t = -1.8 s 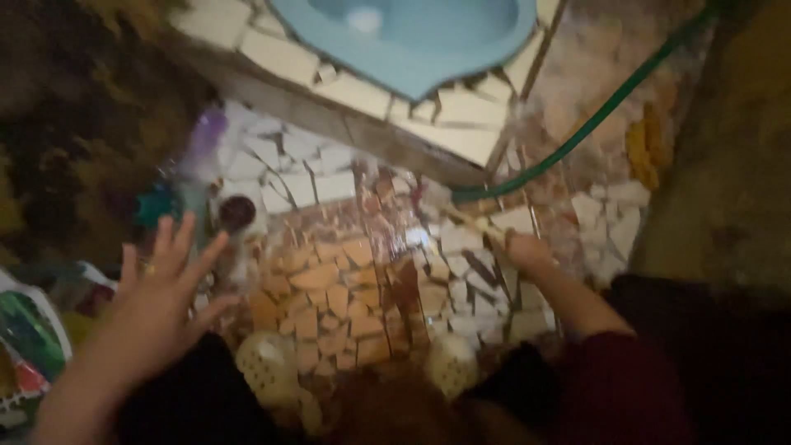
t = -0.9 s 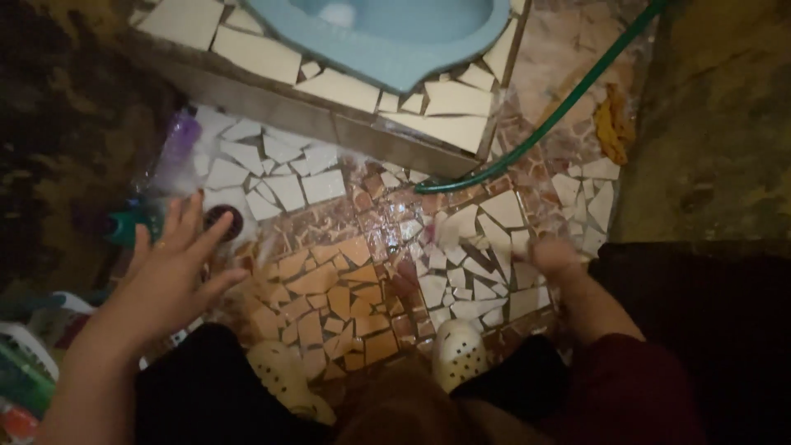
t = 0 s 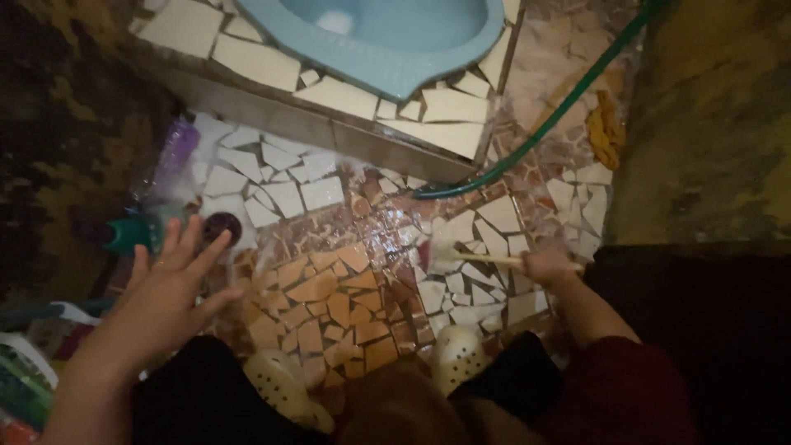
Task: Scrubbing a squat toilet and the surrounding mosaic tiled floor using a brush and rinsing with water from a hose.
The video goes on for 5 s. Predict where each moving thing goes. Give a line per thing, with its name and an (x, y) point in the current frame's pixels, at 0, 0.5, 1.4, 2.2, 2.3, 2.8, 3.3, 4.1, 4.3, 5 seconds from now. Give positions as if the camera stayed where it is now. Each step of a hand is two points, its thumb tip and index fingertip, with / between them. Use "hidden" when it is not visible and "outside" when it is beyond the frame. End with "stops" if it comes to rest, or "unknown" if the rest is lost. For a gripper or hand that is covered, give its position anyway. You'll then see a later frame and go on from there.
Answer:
long-handled toilet brush with red-tipped white bristles: (467, 257) (531, 206) (489, 226) (327, 225) (305, 247) (283, 272) (351, 108) (524, 117) (521, 130) (472, 154)
left hand: (243, 294)/(230, 230) (246, 300)/(238, 234) (261, 302)/(250, 238) (264, 291)/(251, 238) (266, 284)/(256, 234) (270, 257)/(257, 215) (260, 261)/(244, 218) (299, 276)/(286, 227) (300, 273)/(285, 223) (313, 270)/(300, 223)
right hand: (518, 272)/(529, 265) (539, 231)/(553, 249) (498, 257)/(503, 274) (371, 251)/(379, 245) (341, 256)/(353, 244) (308, 281)/(325, 278) (400, 149)/(403, 147) (548, 165)/(552, 174) (548, 178)/(554, 188) (515, 185)/(525, 197)

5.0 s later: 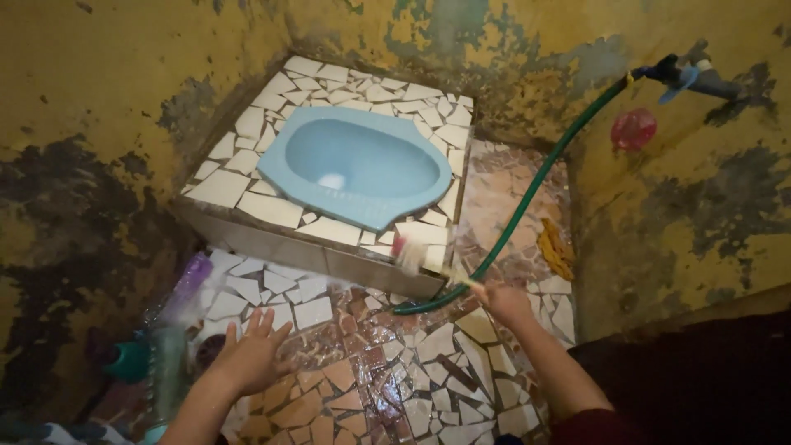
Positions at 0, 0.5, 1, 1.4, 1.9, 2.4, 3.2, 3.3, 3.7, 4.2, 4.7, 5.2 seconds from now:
long-handled toilet brush with red-tipped white bristles: (438, 267) (393, 228) (377, 203) (327, 205) (302, 218) (322, 224) (407, 258) (408, 257) (358, 238) (440, 260) (444, 245) (443, 245)
left hand: (297, 364)/(289, 323) (284, 367)/(275, 324) (257, 366)/(252, 327) (238, 363)/(234, 327) (236, 357)/(231, 324) (224, 357)/(220, 315) (260, 348)/(261, 305) (259, 348)/(260, 305) (265, 364)/(263, 318) (276, 355)/(270, 314) (286, 356)/(280, 317) (287, 360)/(283, 319)
right hand: (476, 291)/(488, 302) (423, 259)/(430, 279) (400, 236)/(414, 249) (353, 228)/(368, 245) (332, 239)/(344, 262) (354, 239)/(372, 254) (438, 283)/(460, 298) (438, 286)/(461, 303) (387, 262)/(406, 282) (471, 289)/(491, 295) (467, 272)/(484, 292) (464, 271)/(471, 297)

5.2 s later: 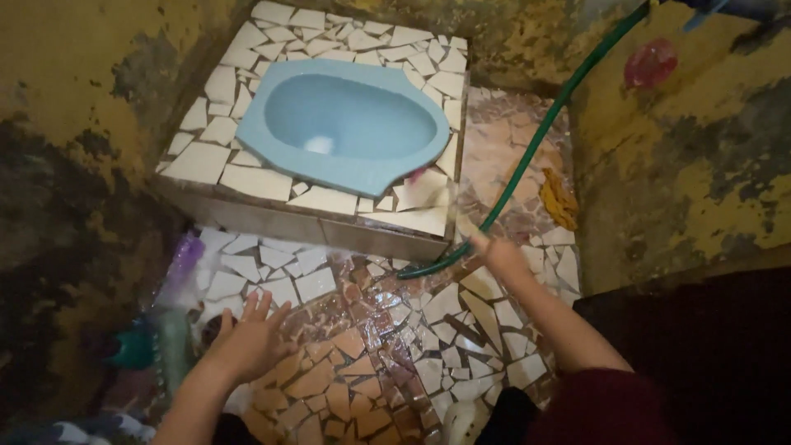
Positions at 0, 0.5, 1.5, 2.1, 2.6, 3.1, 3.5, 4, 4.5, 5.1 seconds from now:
long-handled toilet brush with red-tipped white bristles: (447, 209) (470, 213) (429, 206) (385, 205) (404, 179) (432, 170) (388, 204) (406, 217) (454, 204) (489, 198)
left hand: (298, 345)/(288, 303) (294, 350)/(280, 308) (307, 347)/(301, 305) (295, 349)/(289, 308) (289, 344)/(282, 301) (286, 343)/(276, 303) (281, 348)/(276, 304) (278, 346)/(271, 301) (291, 342)/(280, 301) (290, 347)/(281, 303)
right hand: (471, 235)/(478, 260) (489, 247)/(506, 281) (459, 239)/(478, 253) (422, 228)/(440, 242) (424, 209)/(438, 234) (445, 201)/(460, 226) (423, 229)/(441, 248) (443, 247)/(467, 257) (478, 244)/(494, 255) (504, 232)/(515, 257)

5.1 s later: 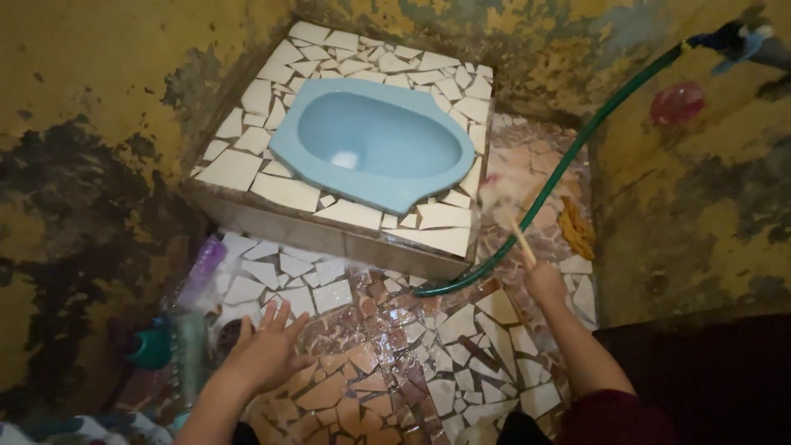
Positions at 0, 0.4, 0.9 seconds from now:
long-handled toilet brush with red-tipped white bristles: (509, 219) (393, 194) (358, 215)
right hand: (524, 254)/(533, 280) (423, 232)/(429, 240) (399, 240)/(414, 248)

